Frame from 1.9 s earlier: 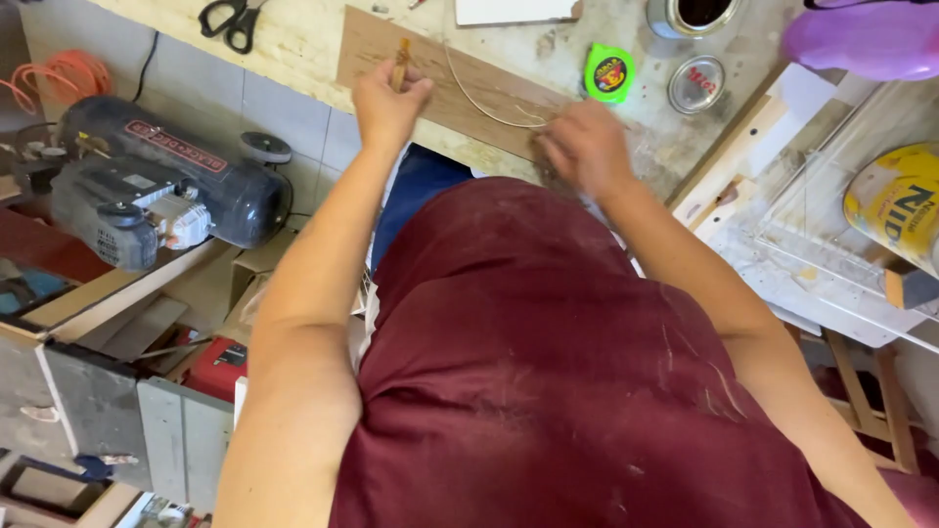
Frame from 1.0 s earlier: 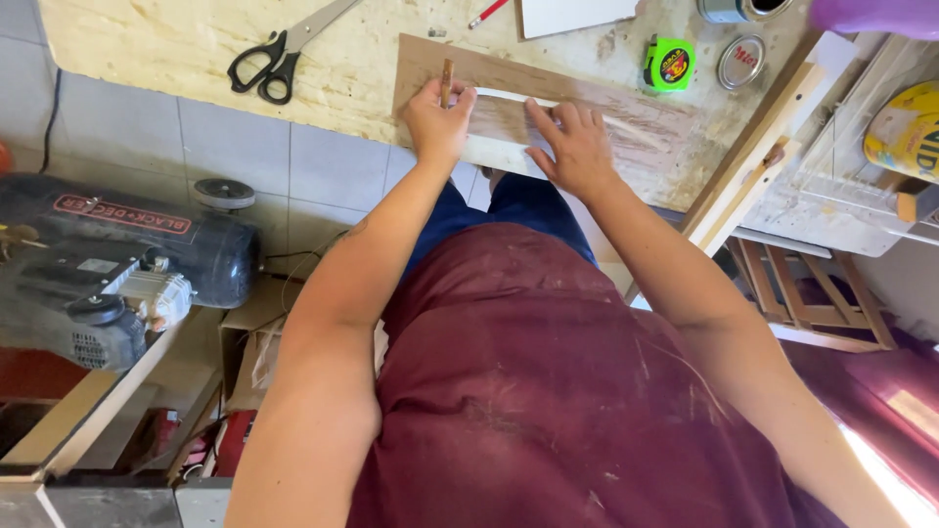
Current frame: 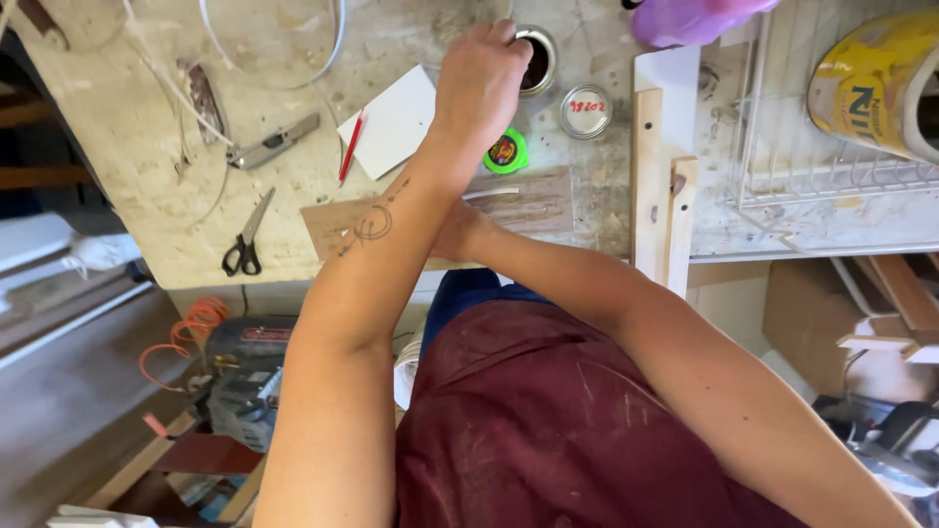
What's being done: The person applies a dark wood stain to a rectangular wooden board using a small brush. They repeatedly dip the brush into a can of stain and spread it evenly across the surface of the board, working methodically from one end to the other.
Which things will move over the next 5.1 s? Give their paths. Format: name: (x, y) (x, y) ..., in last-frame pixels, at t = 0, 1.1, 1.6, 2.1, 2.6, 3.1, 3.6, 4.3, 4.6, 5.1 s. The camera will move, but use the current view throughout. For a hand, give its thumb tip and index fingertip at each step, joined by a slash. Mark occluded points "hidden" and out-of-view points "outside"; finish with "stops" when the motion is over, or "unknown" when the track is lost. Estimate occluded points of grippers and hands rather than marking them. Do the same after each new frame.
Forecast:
small wooden-handled brush: hidden hidden hidden (354, 258) (363, 252) (364, 250) (356, 234) (365, 234) (376, 230) (422, 223)
left hand: (501, 74)/(507, 74) (382, 27)/(348, 50) (198, 120)/(197, 205) (349, 260)/(342, 250) (363, 257)/(358, 250) (365, 255)/(362, 245) (357, 243)/(353, 237) (369, 244)/(369, 241) (376, 239)/(383, 250) (419, 232)/(423, 239)
right hand: (411, 198)/(425, 204) (428, 250)/(399, 208) (428, 247)/(397, 207) (426, 249)/(404, 211) (408, 254)/(392, 217) (407, 254)/(392, 210) (414, 252)/(394, 211) (411, 254)/(393, 211) (410, 254)/(394, 210) (458, 245)/(445, 204)

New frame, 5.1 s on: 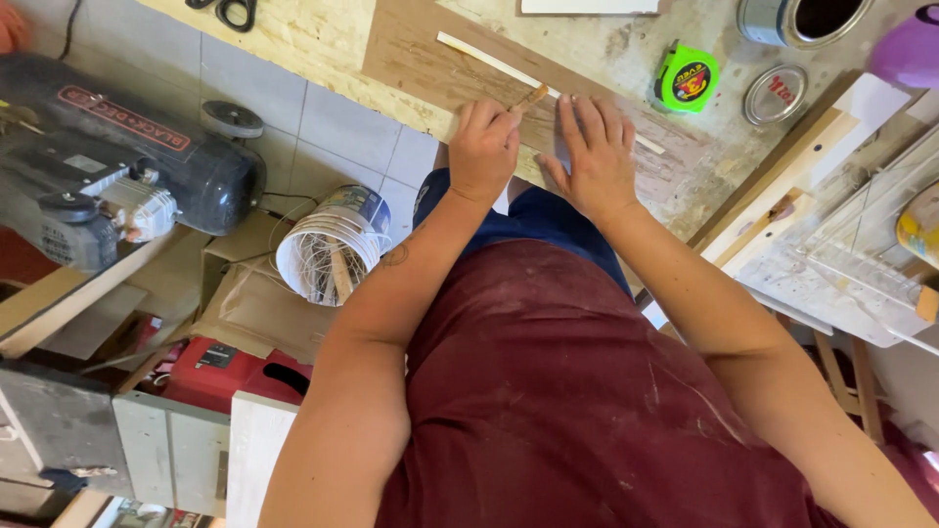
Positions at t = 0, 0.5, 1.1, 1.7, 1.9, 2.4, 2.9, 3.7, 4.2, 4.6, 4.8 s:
small wooden-handled brush: (521, 106) (478, 89) (444, 70) (439, 64) (442, 70) (456, 74) (462, 74) (477, 82) (438, 68) (431, 71) (439, 74)
left hand: (510, 114)/(509, 125) (469, 99)/(471, 110) (435, 84)/(436, 98) (432, 87)/(439, 83) (432, 86)/(438, 71) (437, 89)/(445, 75) (452, 101)/(468, 85) (466, 106)/(481, 93) (429, 91)/(441, 74) (416, 91)/(423, 77) (427, 97)/(435, 82)

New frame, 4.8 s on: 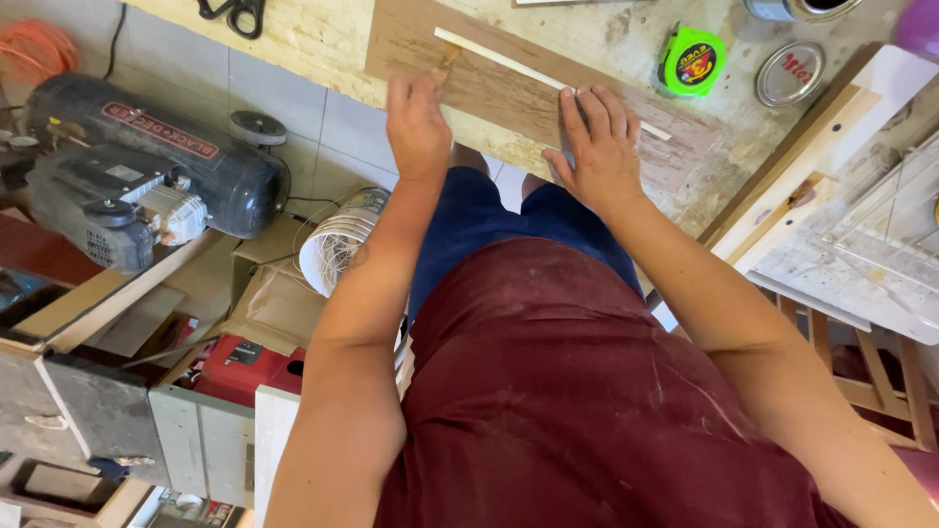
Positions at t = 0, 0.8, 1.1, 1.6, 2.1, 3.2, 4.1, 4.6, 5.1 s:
small wooden-handled brush: (442, 70) (519, 96) (511, 98) (632, 73) hidden hidden hidden hidden hidden
white panel with wooden battens: (792, 183) (792, 183) (792, 183) (792, 183) (792, 183) (792, 183) (812, 214) (812, 201) (815, 199)
left hand: (431, 94)/(438, 78) (492, 108)/(512, 94) (496, 106)/(511, 92) (614, 73)/(618, 71) unknown
right hand: (543, 151)/(565, 94) (550, 151)/(570, 99) (573, 161)/(603, 112) (584, 162)/(605, 116) (582, 155)/(607, 109) (582, 154)/(606, 104) (787, 151)/(841, 134) (803, 138)/(862, 124) (657, 165)/(669, 139)

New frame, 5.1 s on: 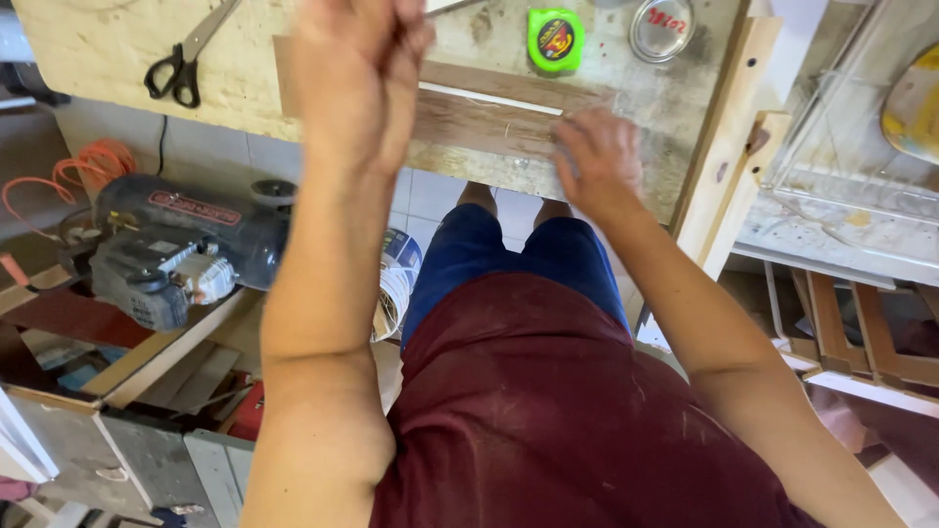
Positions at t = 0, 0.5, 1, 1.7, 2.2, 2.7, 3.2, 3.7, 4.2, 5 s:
small wooden-handled brush: hidden (422, 121) (431, 118) (422, 120) (441, 120) (470, 121) (510, 130) stops
right hand: (560, 149)/(560, 123) (528, 167)/(535, 124) (527, 163)/(538, 125) (527, 161)/(538, 123) (527, 161)/(537, 124) (526, 162)/(538, 123) (527, 161)/(545, 125) (526, 159)/(563, 129) stops

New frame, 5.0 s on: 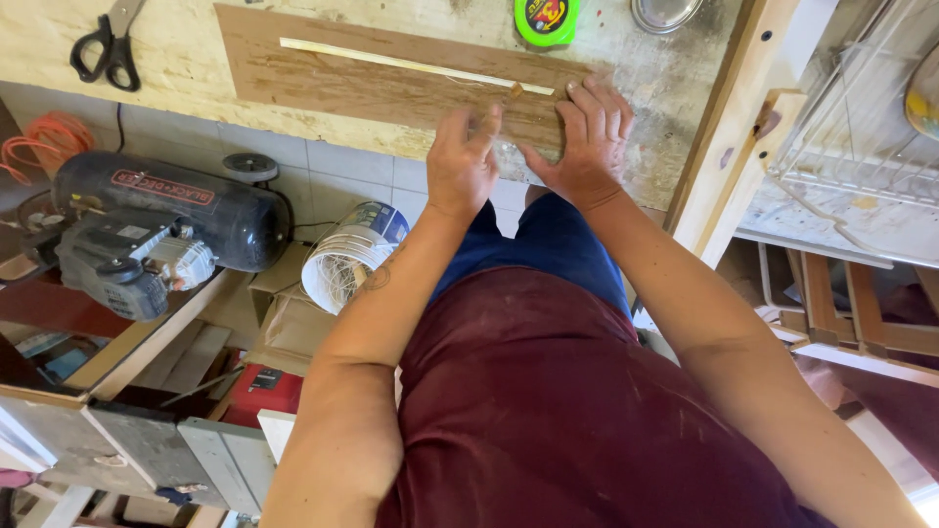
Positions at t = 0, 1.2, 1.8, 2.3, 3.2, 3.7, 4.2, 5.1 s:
small wooden-handled brush: (502, 106) (495, 107) (466, 102) (435, 94) (364, 82) (326, 70) (330, 71) (471, 102)
left hand: (480, 144)/(507, 106) (471, 151)/(486, 106) (454, 136)/(462, 107) (429, 129)/(439, 103) (354, 109)/(367, 79) (318, 101)/(324, 67) (333, 109)/(339, 76) (454, 125)/(466, 104)

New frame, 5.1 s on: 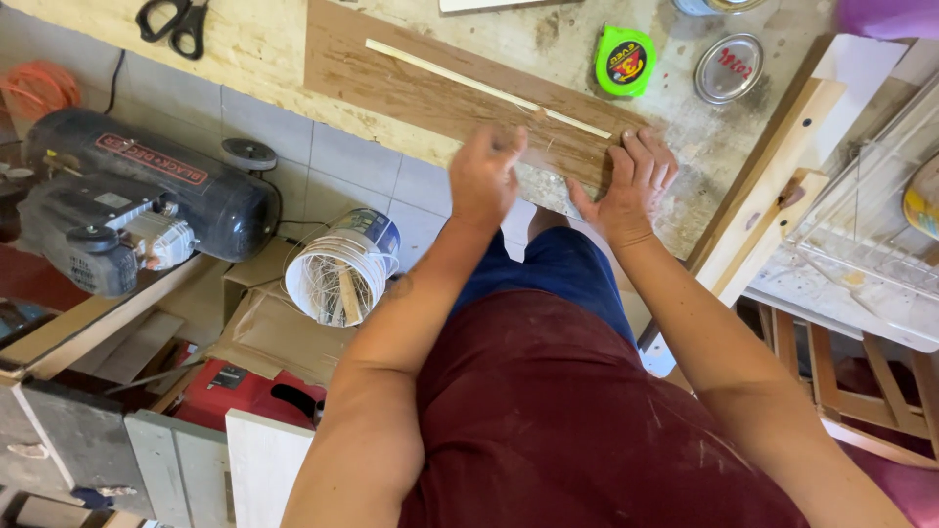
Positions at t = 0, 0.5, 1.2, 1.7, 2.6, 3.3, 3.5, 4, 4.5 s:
small wooden-handled brush: (525, 129) (536, 131) (586, 145) (512, 121) (550, 134) (484, 102) (485, 109) (448, 94) (360, 65)
left hand: (504, 147)/(521, 129) (517, 151)/(541, 136) (555, 160)/(584, 149) (501, 144)/(523, 128) (535, 139)/(546, 132) (467, 112)/(483, 98) (456, 116)/(479, 100) (424, 106)/(447, 89) (345, 79)/(357, 62)

